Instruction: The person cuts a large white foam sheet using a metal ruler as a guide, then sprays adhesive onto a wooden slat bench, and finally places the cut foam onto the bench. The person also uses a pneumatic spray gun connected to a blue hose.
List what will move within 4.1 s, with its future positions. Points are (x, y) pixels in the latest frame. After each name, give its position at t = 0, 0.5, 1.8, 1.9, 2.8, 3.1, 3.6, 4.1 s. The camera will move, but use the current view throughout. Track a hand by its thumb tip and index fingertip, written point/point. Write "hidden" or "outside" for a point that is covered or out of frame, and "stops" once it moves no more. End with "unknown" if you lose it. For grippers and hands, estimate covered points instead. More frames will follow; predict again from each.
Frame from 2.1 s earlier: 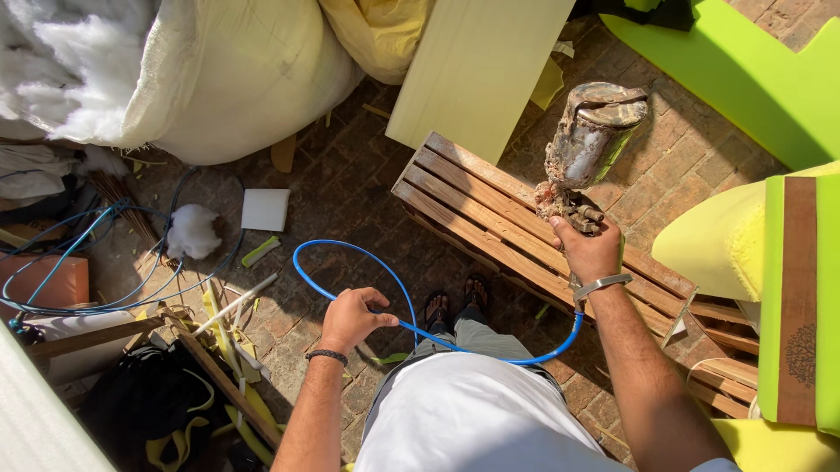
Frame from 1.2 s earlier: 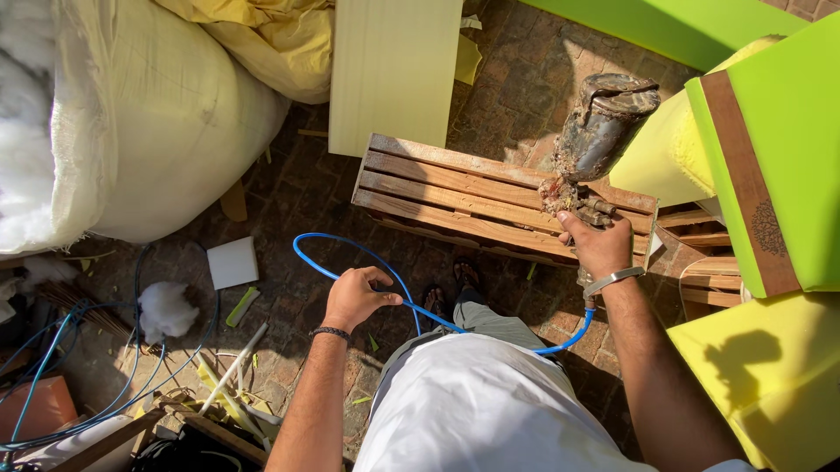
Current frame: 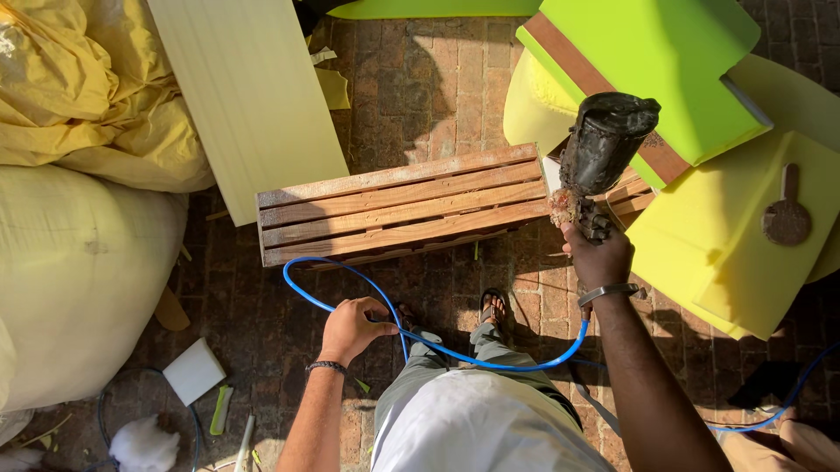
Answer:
pneumatic spray gun with metal cup: (596, 174) (700, 172) (691, 217) (691, 218) (744, 209) (729, 215) (641, 213) outside
blue air hose: (404, 333) (486, 325) (534, 338) (534, 338) (532, 341) (540, 343) (508, 412) outside
left hand: (397, 332)/(383, 315) (448, 326)/(431, 309) (485, 338)/(465, 316) (484, 338)/(464, 316) (483, 340)/(465, 318) (490, 340)/(472, 320) (463, 396)/(443, 383) outside/(425, 470)
right hand: (563, 227)/(574, 225) (633, 224)/(645, 214) (643, 267)/(649, 266) (643, 267)/(649, 265) (676, 259)/(696, 244) (667, 266)/(680, 252) (594, 249)/(592, 240) (442, 376)/(433, 369)

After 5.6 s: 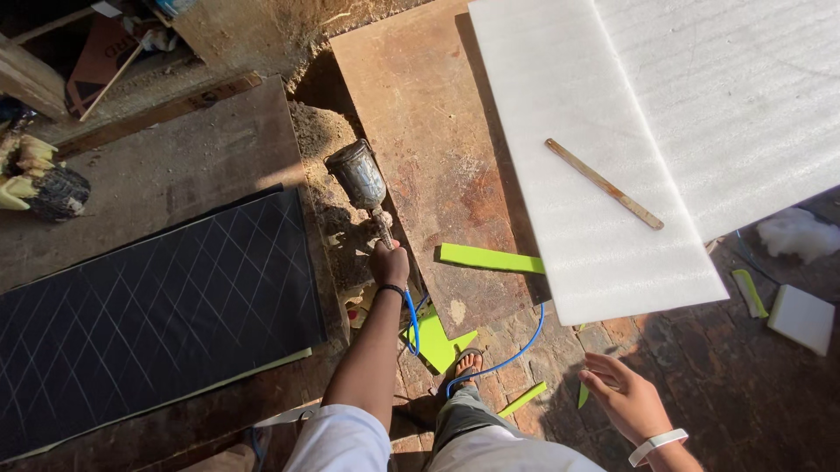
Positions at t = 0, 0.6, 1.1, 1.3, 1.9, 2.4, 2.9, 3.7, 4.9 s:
pneumatic spray gun with metal cup: (367, 194) (374, 190) (400, 166) (400, 166) (400, 166) (400, 166) hidden hidden hidden
blue air hose: (416, 328) (423, 302) outside stops
metal ruler: (604, 184) (604, 184) (584, 183) (583, 187) (704, 147) (694, 131) (694, 131) hidden hidden
cut rectangular white foam piece: (588, 164) (588, 164) (588, 164) (574, 155) (595, 146) (778, 246) outside outside outside
left hand: (395, 245)/(394, 243) (404, 244)/(387, 237) (504, 247)/(486, 232) (554, 233)/(521, 223) (564, 181)/(554, 179) (645, 228)/(668, 220) outside outside outside
right hand: (582, 375)/(588, 358) (605, 277)/(617, 266) (627, 220)/(637, 199) (640, 213)/(648, 205) (744, 170)/(749, 172) outside outside outside unknown

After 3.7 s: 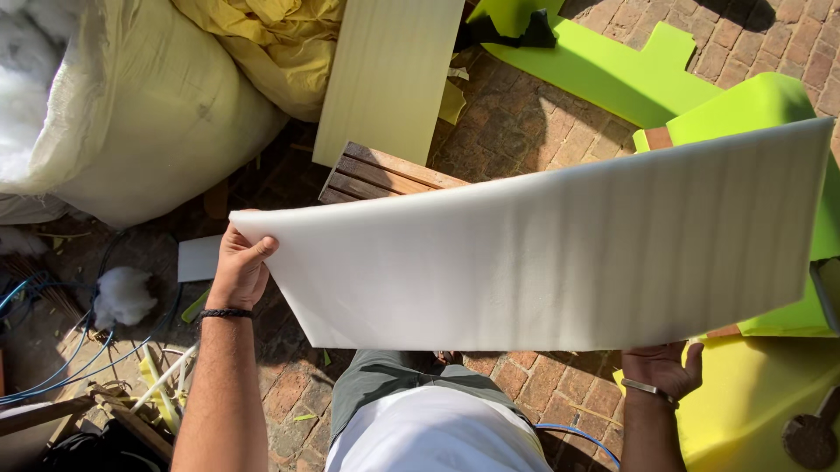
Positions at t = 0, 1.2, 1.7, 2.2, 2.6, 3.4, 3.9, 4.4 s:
cut rectangular white foam piece: (545, 262) (454, 221) (455, 225) (451, 214) (462, 223) (476, 239) (467, 240) (455, 236)
left hand: (275, 238)/(265, 219) (333, 146)/(332, 145) (337, 147)/(336, 146) (338, 147)/(335, 145) (340, 149)/(332, 143) (441, 172)/(444, 158) (440, 171)/(443, 162) (457, 182)/(458, 170)

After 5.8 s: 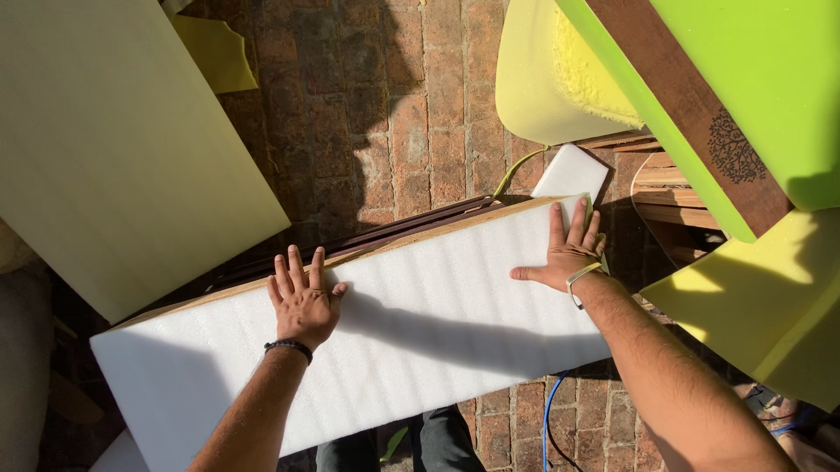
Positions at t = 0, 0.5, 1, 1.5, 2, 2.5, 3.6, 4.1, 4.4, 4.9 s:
cut rectangular white foam piece: (367, 341) (374, 337) (363, 334) (270, 365) (256, 377) (255, 377) (380, 331) stops
left hand: (350, 282)/(321, 248) (421, 328)/(394, 259) (267, 361)/(229, 324) (128, 448)/(110, 451) (139, 451)/(145, 461) (142, 455)/(145, 466) (347, 386)/(319, 324) (490, 349)/(443, 272) (499, 354)/(447, 273) (496, 351)/(445, 271)
right hand: (513, 275)/(559, 205) (413, 341)/(407, 249) (352, 345)/(347, 268) (162, 424)/(129, 340) (177, 414)/(144, 329) (177, 417)/(141, 333) (428, 329)/(462, 284) (549, 289)/(590, 246) (546, 313)/(586, 267) (562, 324)/(592, 279)

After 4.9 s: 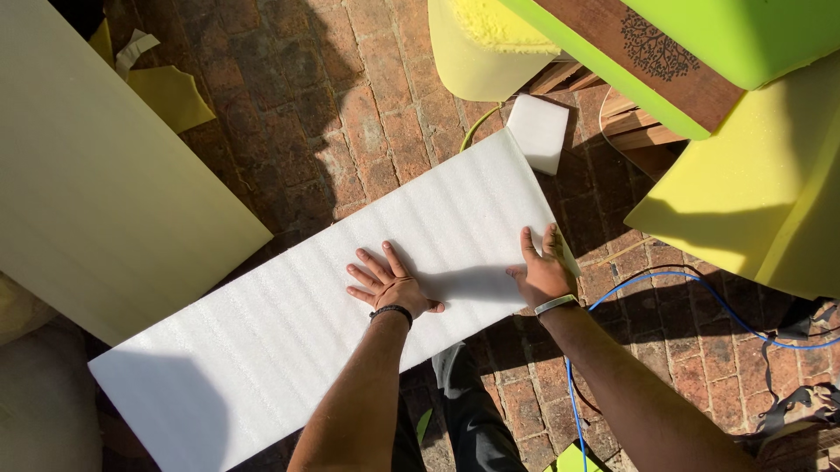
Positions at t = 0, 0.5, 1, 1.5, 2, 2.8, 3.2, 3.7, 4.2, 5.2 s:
left hand: (446, 311)/(383, 244) (444, 314)/(382, 244) (447, 314)/(385, 244) (445, 313)/(383, 245) (389, 323)/(364, 286) (206, 425)/(154, 420) (156, 469)/(108, 465) (158, 434)/(112, 413) (155, 351)/(137, 319) (220, 379)/(201, 312)
right hand: (511, 272)/(531, 222) (469, 237)/(466, 176) (471, 215)/(483, 139) (503, 273)/(525, 230) (510, 268)/(532, 223) (295, 379)/(275, 334) (254, 423)/(226, 341) (247, 425)/(222, 339) (240, 430)/(228, 340) (382, 304)/(400, 227)

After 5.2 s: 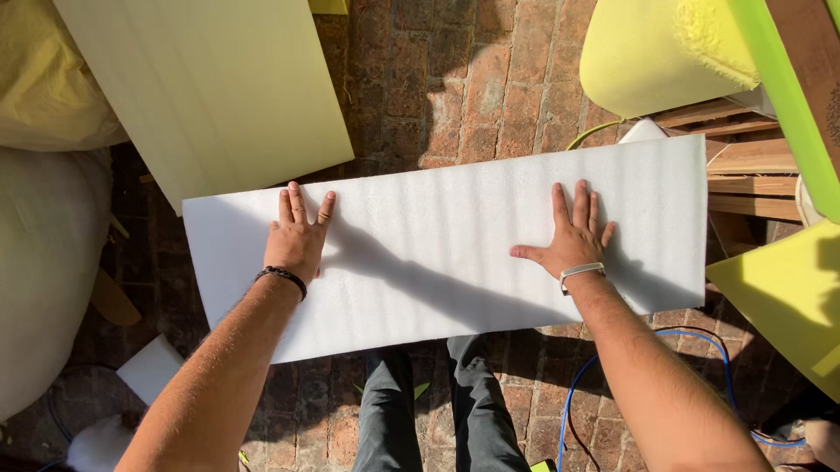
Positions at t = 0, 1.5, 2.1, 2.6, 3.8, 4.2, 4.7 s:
left hand: (320, 268)/(329, 192) (516, 279)/(485, 203) outside/(537, 447) outside outside (476, 434)/(464, 384) (641, 391)/(612, 343)
right hand: (510, 254)/(559, 186) (623, 340)/(639, 325) outside outside outside outside outside

